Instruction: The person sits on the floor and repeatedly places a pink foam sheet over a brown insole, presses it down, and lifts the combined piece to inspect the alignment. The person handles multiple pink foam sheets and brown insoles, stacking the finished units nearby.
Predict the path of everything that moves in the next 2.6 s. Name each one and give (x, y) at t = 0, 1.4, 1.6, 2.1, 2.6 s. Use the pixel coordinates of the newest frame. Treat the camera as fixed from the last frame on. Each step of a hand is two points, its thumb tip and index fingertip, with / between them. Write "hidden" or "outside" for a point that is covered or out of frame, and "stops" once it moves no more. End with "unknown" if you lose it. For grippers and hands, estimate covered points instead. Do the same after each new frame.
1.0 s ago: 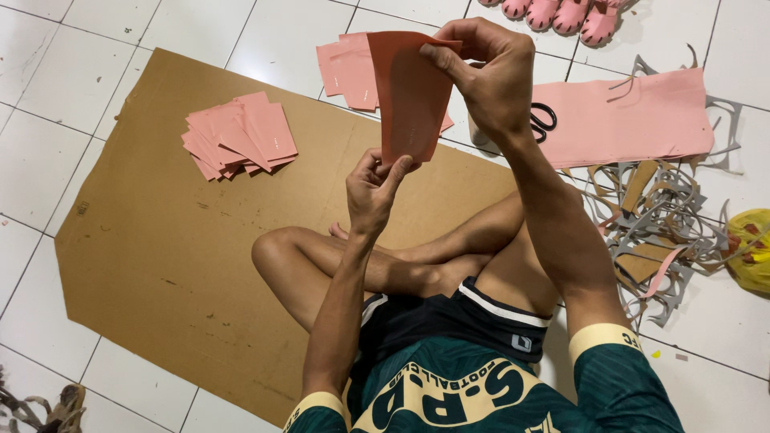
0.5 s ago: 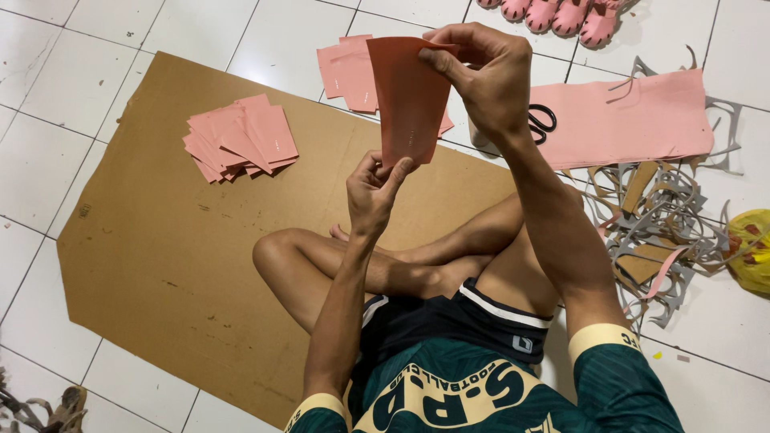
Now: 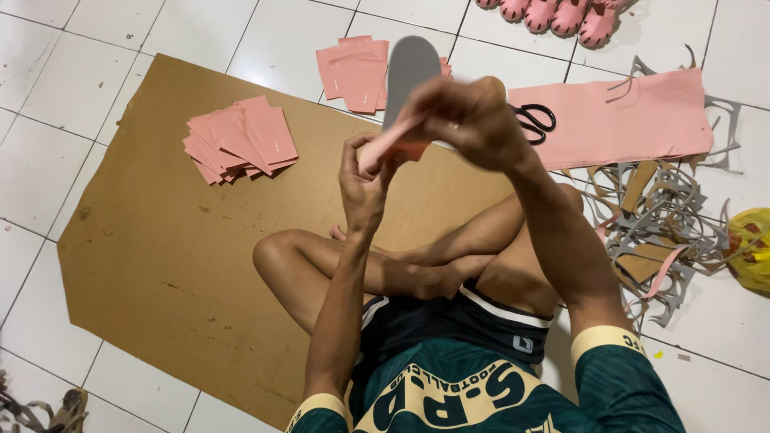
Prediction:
pink foam sheet: (392, 140) (409, 103) (409, 104) (399, 103) (376, 125)
grey insole: (409, 82) hidden hidden hidden (371, 72)
left hand: (393, 155)/(377, 140) (409, 165)/(388, 150) (408, 167)/(388, 149) (403, 162)/(392, 152) (378, 158)/(380, 153)
right hand: (418, 119)/(416, 109) (425, 57)/(430, 49) (423, 58)/(428, 45) (423, 57)/(424, 43) (402, 84)/(403, 72)

